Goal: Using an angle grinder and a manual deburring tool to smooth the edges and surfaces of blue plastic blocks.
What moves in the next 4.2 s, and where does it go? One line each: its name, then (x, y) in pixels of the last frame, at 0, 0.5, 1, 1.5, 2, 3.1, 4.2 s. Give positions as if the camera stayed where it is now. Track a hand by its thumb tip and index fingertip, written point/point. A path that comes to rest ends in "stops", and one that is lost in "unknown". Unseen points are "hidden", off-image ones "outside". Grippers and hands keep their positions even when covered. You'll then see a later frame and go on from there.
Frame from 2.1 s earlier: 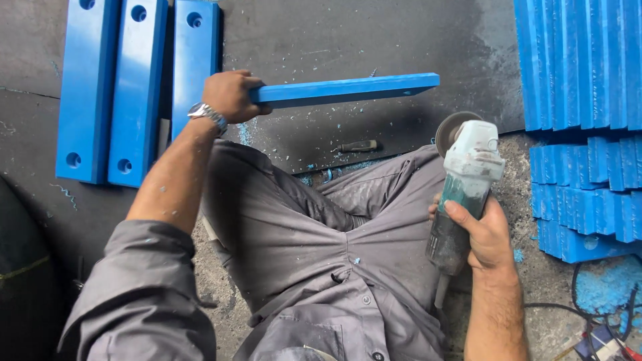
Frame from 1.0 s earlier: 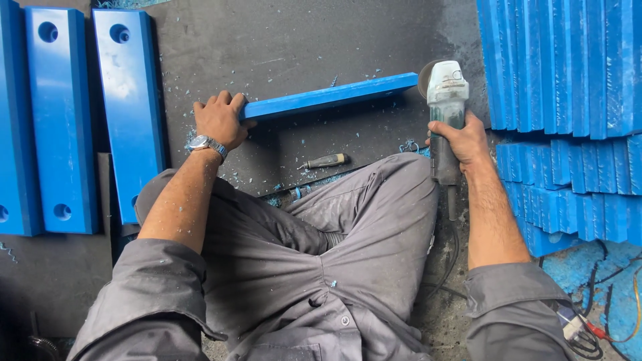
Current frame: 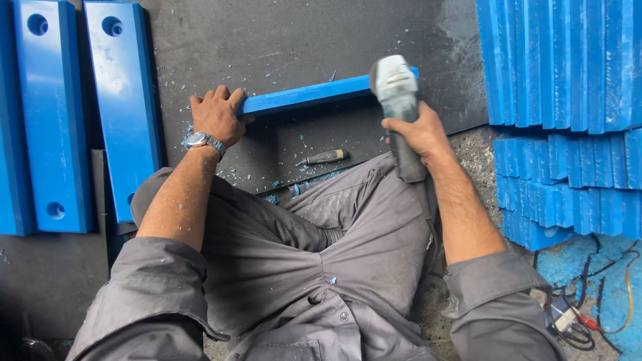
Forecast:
blue plastic block with two holes: (327, 92) (325, 95) (326, 93) (306, 92) (331, 88) stops
angle grinder: (400, 115) (442, 115) (334, 132) (358, 126) (326, 129) (311, 134) (279, 140)
left hand: (249, 122)/(242, 100) (247, 124)/(239, 102) (248, 125)/(240, 102) (218, 124)/(208, 103) (244, 124)/(242, 107) stops
right hand: (384, 124)/(397, 112) (428, 119)/(435, 111) (323, 146)/(335, 129) (341, 130)/(349, 120) (311, 138)/(320, 124) (294, 142)/(308, 127) (262, 156)/(277, 137)

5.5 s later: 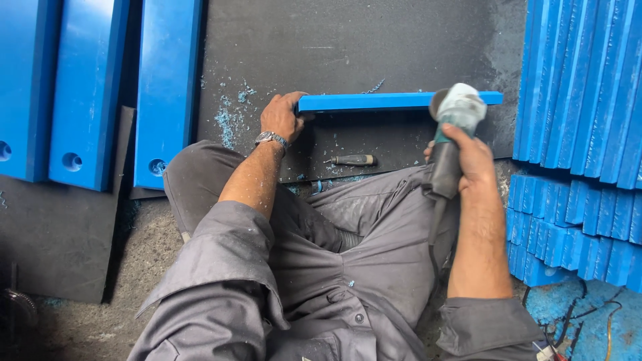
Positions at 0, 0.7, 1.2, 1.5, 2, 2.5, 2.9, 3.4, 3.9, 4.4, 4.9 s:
blue plastic block with two holes: (399, 101) (407, 108) (408, 111) (343, 106) (312, 104) (314, 104) (308, 97) (398, 54) (416, 105) (416, 125) (410, 129)
angle grinder: (452, 138) (382, 155) (495, 148) (499, 178) (395, 154) (463, 147) (508, 208) (496, 236) (494, 245) (485, 253) (476, 254)
left hand: (304, 118)/(306, 97) (320, 117)/(322, 98) (320, 119)/(319, 104) (257, 108)/(261, 90) (307, 116)/(304, 100) (312, 116)/(306, 99) (360, 100)/(370, 84) (388, 68)/(393, 38) (394, 143)/(418, 121) (398, 156)/(419, 140) (393, 157)/(416, 142)
right hand: (440, 130)/(438, 134) (372, 162)/(377, 151) (496, 136)/(486, 140) (493, 178)/(487, 171) (384, 161)/(388, 149) (458, 141)/(454, 140) (507, 220)/(491, 200) (493, 250)/(476, 223) (466, 268)/(468, 242) (452, 272)/(460, 247) (443, 274)/(450, 248)

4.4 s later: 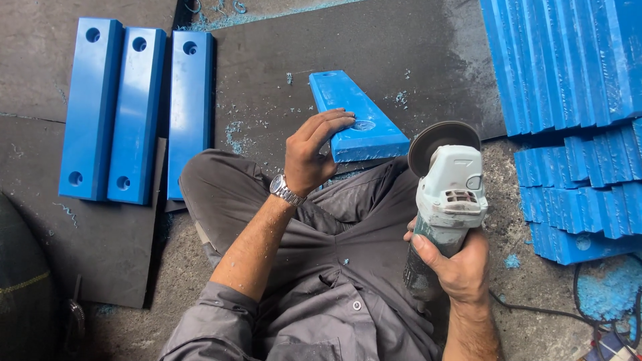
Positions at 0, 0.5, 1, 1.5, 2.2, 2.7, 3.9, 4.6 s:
blue plastic block with two holes: (350, 110) (347, 116) (349, 117) (345, 118) (346, 117) (347, 118) (347, 123) (270, 128)
angle grinder: (444, 216) (436, 218) (437, 220) (420, 219) (408, 226) (410, 223) (500, 248) (482, 253)
left hand: (348, 142)/(351, 120) (345, 144)/(351, 123) (339, 145)/(354, 124) (343, 148)/(358, 125) (344, 150)/(359, 124) (348, 149)/(362, 126) (337, 156)/(346, 134) (226, 147)/(222, 134)
right hand: (416, 238)/(423, 216) (407, 241)/(415, 219) (408, 243)/(414, 221) (391, 247)/(398, 227) (382, 251)/(391, 230) (382, 252)/(391, 232) (499, 259)/(486, 233) (458, 265)/(498, 255)

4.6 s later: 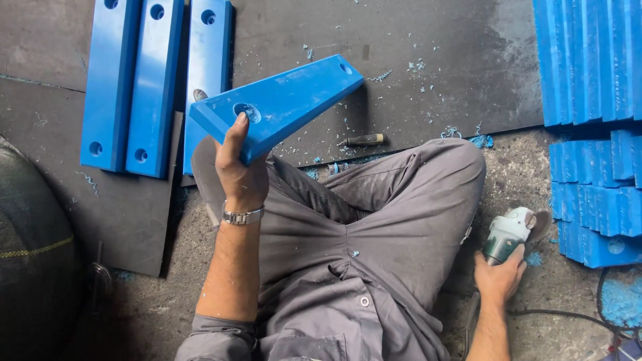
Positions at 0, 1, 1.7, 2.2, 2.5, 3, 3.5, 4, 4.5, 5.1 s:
blue plastic block with two holes: (286, 100) (300, 107) (339, 92) (351, 90) (349, 91) (348, 93) (348, 94) (347, 92) (341, 81) (345, 83)
angle grinder: (507, 243) (508, 240) (503, 199) stops
manual deburring tool: (364, 139) (364, 139) (364, 139) (365, 136) (428, 120) (428, 120) (422, 121) (401, 121) (435, 107) (433, 84)
left hand: (238, 121)/(234, 105) (242, 150)/(227, 112) (274, 102)/(263, 99) (291, 103)/(279, 99) (303, 108)/(274, 88) (303, 111)/(275, 89) (302, 113)/(275, 91) (310, 118)/(285, 83) (312, 119)/(303, 72) (317, 125)/(304, 81)
right hand: (479, 253)/(525, 246) (477, 257)/(508, 240) (404, 156)/(411, 147) (363, 143)/(368, 132) (418, 122)/(427, 118) (421, 129)/(425, 122) (418, 131)/(416, 126) (396, 133)/(406, 122) (430, 109)/(436, 102) (428, 87)/(434, 79)

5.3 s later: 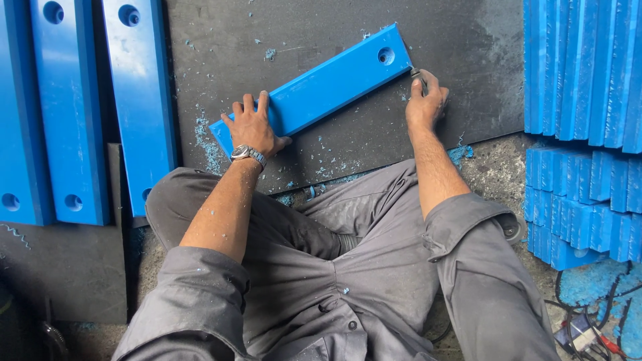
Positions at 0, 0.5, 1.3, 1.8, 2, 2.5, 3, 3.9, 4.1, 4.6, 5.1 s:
blue plastic block with two holes: (314, 91) (313, 91) (311, 95) (279, 127) (277, 125) (272, 122) (271, 119) (287, 118) (289, 116) stops
manual deburring tool: (418, 81) (411, 87) (314, 146) (416, 118) (408, 115) (401, 116) (399, 126) (412, 122) (403, 124) (402, 130) (396, 128)
left hand: (287, 145)/(263, 93) (285, 146)/(262, 93) (286, 145)/(262, 93) (249, 128)/(248, 96) (304, 159)/(315, 105) (306, 155)/(314, 96) (307, 153)/(313, 93) (326, 149)/(329, 91) (329, 147)/(331, 90) (308, 151)/(306, 88) (308, 148)/(306, 87)
right hand: (413, 85)/(420, 74) (409, 88)/(414, 79) (317, 150)/(315, 139) (411, 120)/(413, 110) (405, 119)/(406, 109) (396, 120)/(396, 109) (394, 131)/(393, 120) (400, 131)/(415, 125) (393, 138)/(409, 132) (397, 140)/(411, 137) (399, 134)/(408, 128)

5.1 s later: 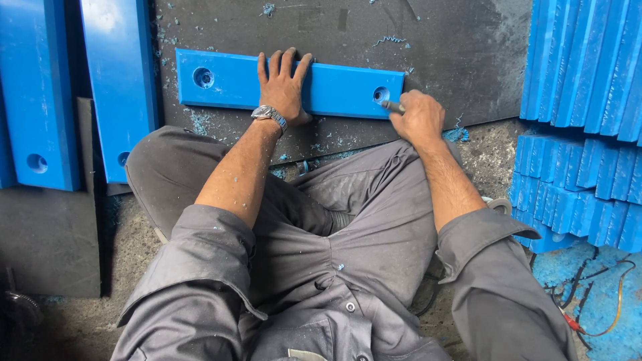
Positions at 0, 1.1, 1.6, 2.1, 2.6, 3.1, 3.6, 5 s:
blue plastic block with two holes: (291, 86) (311, 96) (311, 96) (358, 106) (376, 98) (396, 87) (392, 90) (406, 90)
manual deburring tool: (395, 107) (418, 106) (418, 80) (436, 105) (364, 106) (343, 93) (333, 92) (467, 93)
left hand: (305, 122)/(309, 55) (329, 129)/(332, 66) (329, 127)/(331, 64) (356, 130)/(360, 93) (295, 129)/(286, 85) (321, 134)/(307, 76) (319, 134)/(305, 79) (330, 137)/(309, 81)
right hand: (396, 114)/(405, 109) (414, 108)/(426, 110) (413, 85)/(428, 79) (440, 107)/(440, 112) (359, 110)/(364, 100) (337, 99)/(345, 88) (332, 97)/(342, 89) (462, 99)/(467, 97)

